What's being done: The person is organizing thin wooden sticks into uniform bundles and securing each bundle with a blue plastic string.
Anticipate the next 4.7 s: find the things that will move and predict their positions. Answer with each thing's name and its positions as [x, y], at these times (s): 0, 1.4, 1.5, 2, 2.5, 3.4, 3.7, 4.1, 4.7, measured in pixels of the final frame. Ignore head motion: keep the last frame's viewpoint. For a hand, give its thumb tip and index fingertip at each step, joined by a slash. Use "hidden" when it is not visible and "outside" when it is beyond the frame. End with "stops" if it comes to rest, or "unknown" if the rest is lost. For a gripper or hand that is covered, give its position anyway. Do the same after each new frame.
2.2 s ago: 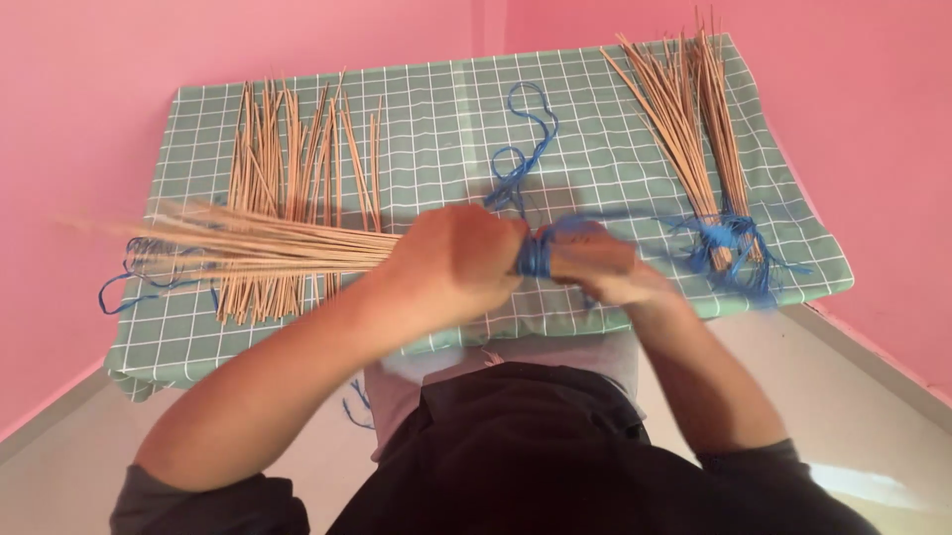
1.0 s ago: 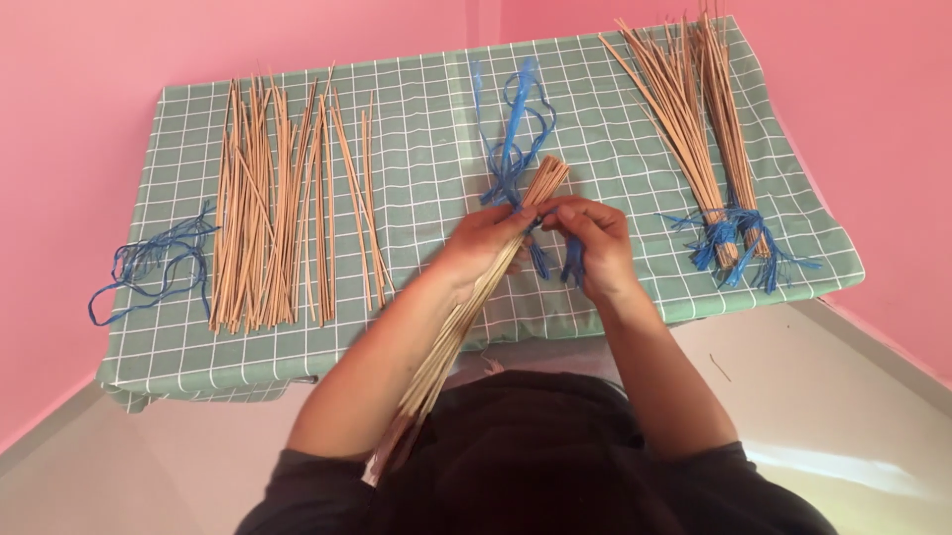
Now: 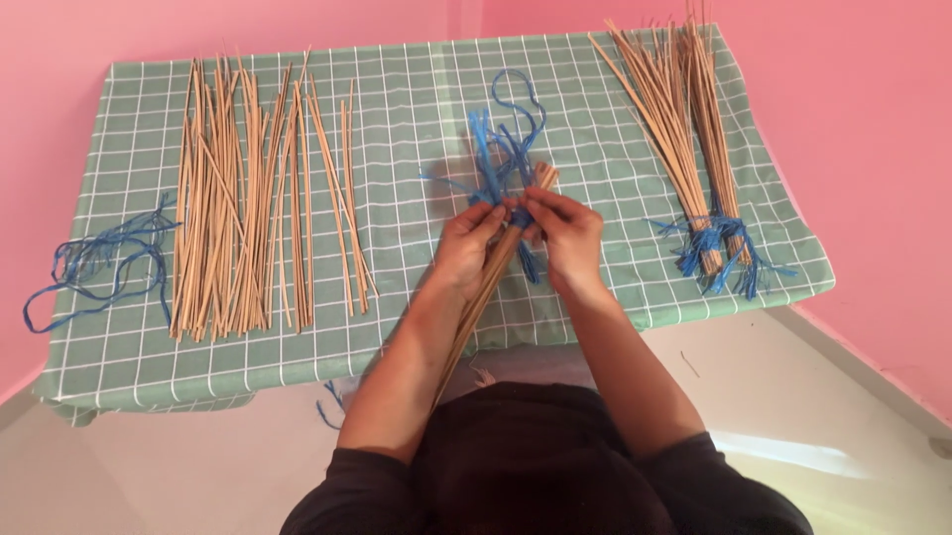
blue plastic string: [518, 214] [513, 216] [514, 217] [519, 217] [521, 215] [520, 231] [520, 227] [521, 225] [526, 231]
left hand: [506, 208]/[509, 205] [501, 218]/[499, 208] [503, 217]/[504, 206] [512, 216]/[502, 208] [519, 208]/[517, 208] [520, 213]/[518, 220] [517, 217]/[518, 216] [521, 222]/[520, 218] [528, 223]/[527, 217]
right hand: [530, 207]/[530, 193] [518, 208]/[508, 206] [520, 208]/[513, 200] [529, 215]/[531, 185] [523, 221]/[521, 215] [525, 209]/[526, 209] [522, 208]/[521, 215] [527, 207]/[523, 216] [533, 201]/[530, 206]

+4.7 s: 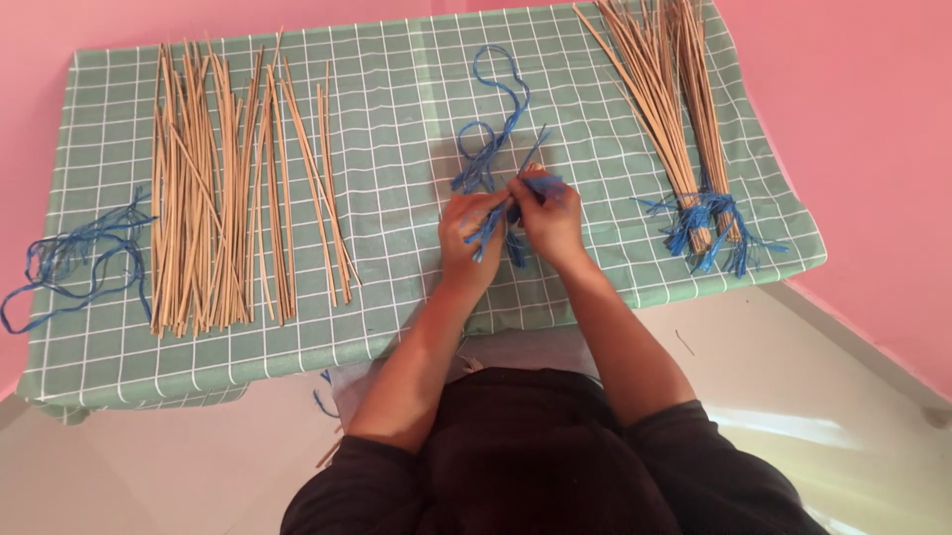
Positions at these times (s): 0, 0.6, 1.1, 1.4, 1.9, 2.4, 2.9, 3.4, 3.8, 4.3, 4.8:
bundle of thin wooden sticks: [479, 290] [484, 295] [470, 298] [471, 291] [472, 294] [474, 300] [477, 291] [476, 294] [463, 324] [353, 76] [429, 101]
blue plastic string: [509, 213] [517, 226] [509, 213] [509, 213] [510, 214] [513, 217] [513, 217] [514, 220] [526, 217] [522, 244] [490, 302]
left hand: [509, 204]/[507, 198] [520, 213]/[520, 208] [507, 201]/[495, 210] [507, 200]/[496, 229] [512, 201]/[494, 194] [509, 199]/[493, 199] [498, 194]/[490, 194] [502, 195]/[496, 207] [527, 231]/[514, 209] [498, 237]/[461, 189] [508, 232]/[499, 244]
right hand: [517, 181]/[513, 187] [520, 185]/[513, 195] [524, 215]/[520, 176] [509, 224]/[512, 207] [519, 214]/[518, 212] [528, 232]/[529, 238] [564, 239]/[556, 251] [573, 250]/[568, 236] [549, 221]/[531, 201] [525, 260]/[537, 238] [467, 325]/[480, 339]

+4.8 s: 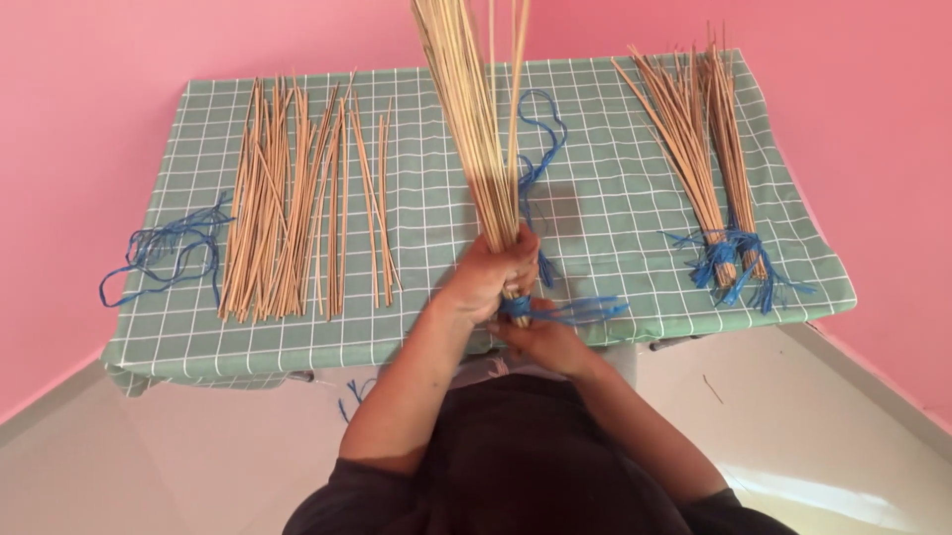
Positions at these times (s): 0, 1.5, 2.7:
bundle of thin wooden sticks: [479, 126] [485, 133] [418, 103]
blue plastic string: [518, 306] [545, 293] [482, 259]
left hand: [539, 241]/[531, 253] [554, 276]/[555, 261] [500, 238]/[498, 234]
right hand: [494, 328]/[505, 342] [501, 301]/[517, 321] [526, 303]/[542, 275]

